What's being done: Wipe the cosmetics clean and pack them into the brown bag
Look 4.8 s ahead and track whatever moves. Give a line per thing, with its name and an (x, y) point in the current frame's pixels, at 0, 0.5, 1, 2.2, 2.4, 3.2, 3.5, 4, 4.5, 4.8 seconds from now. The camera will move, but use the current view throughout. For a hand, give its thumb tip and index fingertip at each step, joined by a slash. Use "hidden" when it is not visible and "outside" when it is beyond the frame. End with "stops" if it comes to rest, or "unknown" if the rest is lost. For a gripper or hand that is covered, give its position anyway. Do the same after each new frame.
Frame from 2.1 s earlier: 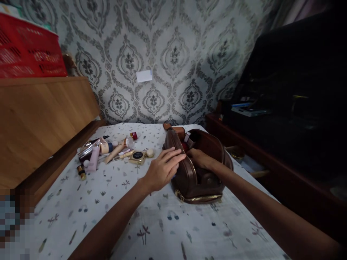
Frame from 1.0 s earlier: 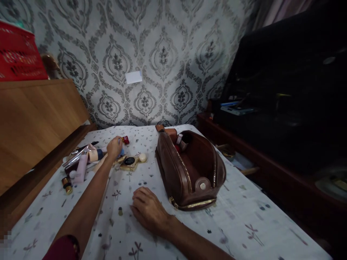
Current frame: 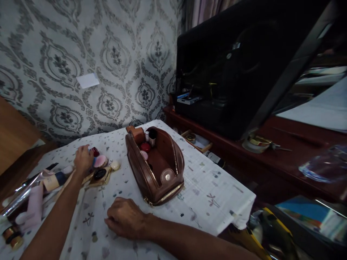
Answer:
blue cloth: (91, 155) (86, 171) (88, 171) (82, 217) (82, 218) hidden hidden (85, 208) (93, 221) (88, 212)
small red jar with gold lid: (95, 152) (94, 153) (92, 154) (100, 196) (98, 199) (110, 196) (107, 201) (98, 210) (104, 202) (100, 209)
left hand: (92, 150)/(90, 146) (98, 154)/(92, 152) (96, 155)/(90, 150) (94, 197)/(97, 187) (87, 189)/(93, 185) (99, 192)/(105, 180) (94, 192)/(99, 180) (78, 191)/(89, 187) (90, 194)/(97, 187) (80, 192)/(92, 187)
right hand: (104, 224)/(113, 224) (103, 226)/(112, 223) (103, 225)/(112, 222) (109, 210)/(108, 205) (112, 205)/(109, 201) (102, 203)/(102, 197) (98, 213)/(98, 202) (92, 228)/(91, 203) (96, 218)/(96, 192) (94, 225)/(89, 202)

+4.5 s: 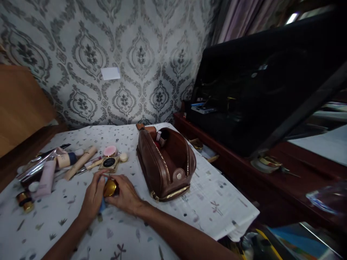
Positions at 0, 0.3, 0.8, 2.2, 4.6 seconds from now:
blue cloth: (102, 202) (99, 193) (106, 184) (107, 187) (105, 200)
small red jar with gold lid: (111, 188) (107, 194) (116, 180) (115, 181) (113, 171)
left hand: (103, 177)/(107, 172) (95, 173)/(103, 171) (112, 183)/(111, 172) (116, 188)/(113, 172) (117, 178)/(114, 173)
right hand: (104, 201)/(107, 177) (102, 207)/(100, 185) (110, 184)/(114, 173) (112, 180)/(116, 178) (112, 185)/(113, 162)

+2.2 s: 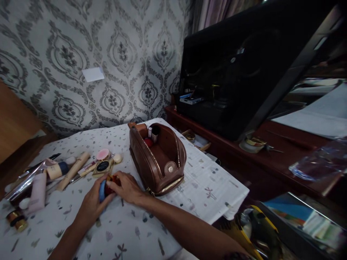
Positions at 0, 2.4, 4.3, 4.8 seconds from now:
blue cloth: (102, 191) (98, 204) (135, 174) (135, 175)
small red jar with gold lid: (111, 183) (104, 174) hidden (154, 148)
left hand: (111, 190)/(107, 175) (109, 181)/(106, 176) (142, 168)/(145, 154) (141, 169)/(144, 155)
right hand: (106, 183)/(111, 181) (102, 188)/(101, 166) unknown

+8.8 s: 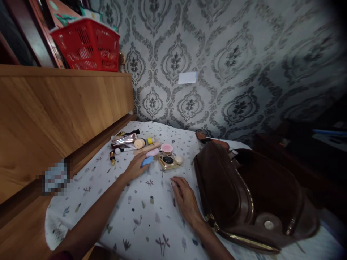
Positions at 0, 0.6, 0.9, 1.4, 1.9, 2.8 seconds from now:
blue cloth: (147, 161) (138, 154) (129, 145) (139, 154) (126, 150) (135, 152)
shiny silver tube: (124, 140) (124, 140) (126, 140) (135, 143) (135, 146) (135, 146)
left hand: (149, 164)/(150, 156) (137, 151)/(137, 153) (129, 146)/(128, 144) (139, 156)/(138, 154) (124, 153)/(125, 149) (130, 157)/(137, 147)

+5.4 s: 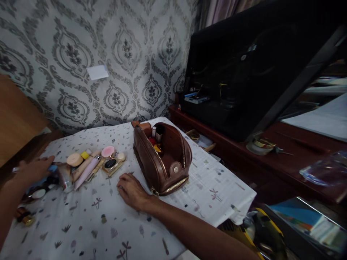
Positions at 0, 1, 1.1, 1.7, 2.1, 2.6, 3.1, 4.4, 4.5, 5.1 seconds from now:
blue cloth: (53, 169) (100, 176) (101, 181) (97, 185) (82, 182) (66, 188) (63, 191) (60, 182) (59, 181) (78, 188)
shiny silver tube: (65, 178) (65, 178) (65, 178) (65, 178) (65, 178) (59, 174) (79, 171) (73, 173) stops
black and silver pump bottle: hidden hidden hidden (100, 181) (90, 188) stops
left hand: (53, 166)/(52, 166) (97, 180)/(97, 166) (97, 185)/(99, 168) (88, 188)/(95, 177) (68, 183)/(75, 178) (67, 184)/(59, 187) (59, 184)/(60, 181) unknown

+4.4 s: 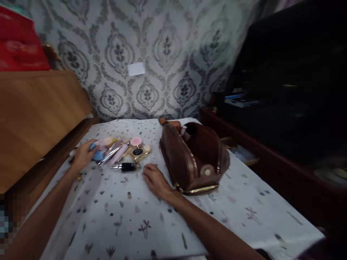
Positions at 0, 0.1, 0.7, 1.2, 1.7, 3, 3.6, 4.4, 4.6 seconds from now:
blue cloth: (99, 157) (99, 157) (111, 166) (69, 176) (112, 158) (144, 167) (133, 173) (151, 176) (148, 175)
small pink and white tube: hidden hidden (123, 158) (123, 162) (123, 162) (150, 175) (144, 179) (154, 161) (153, 161)
right hand: (144, 176)/(141, 178) (144, 176)/(140, 177) (143, 176)/(139, 178) (143, 177)/(139, 178) (138, 184)/(139, 182) (149, 162)/(147, 162) (143, 170)/(139, 168) (154, 161)/(154, 159) (153, 162)/(155, 158)

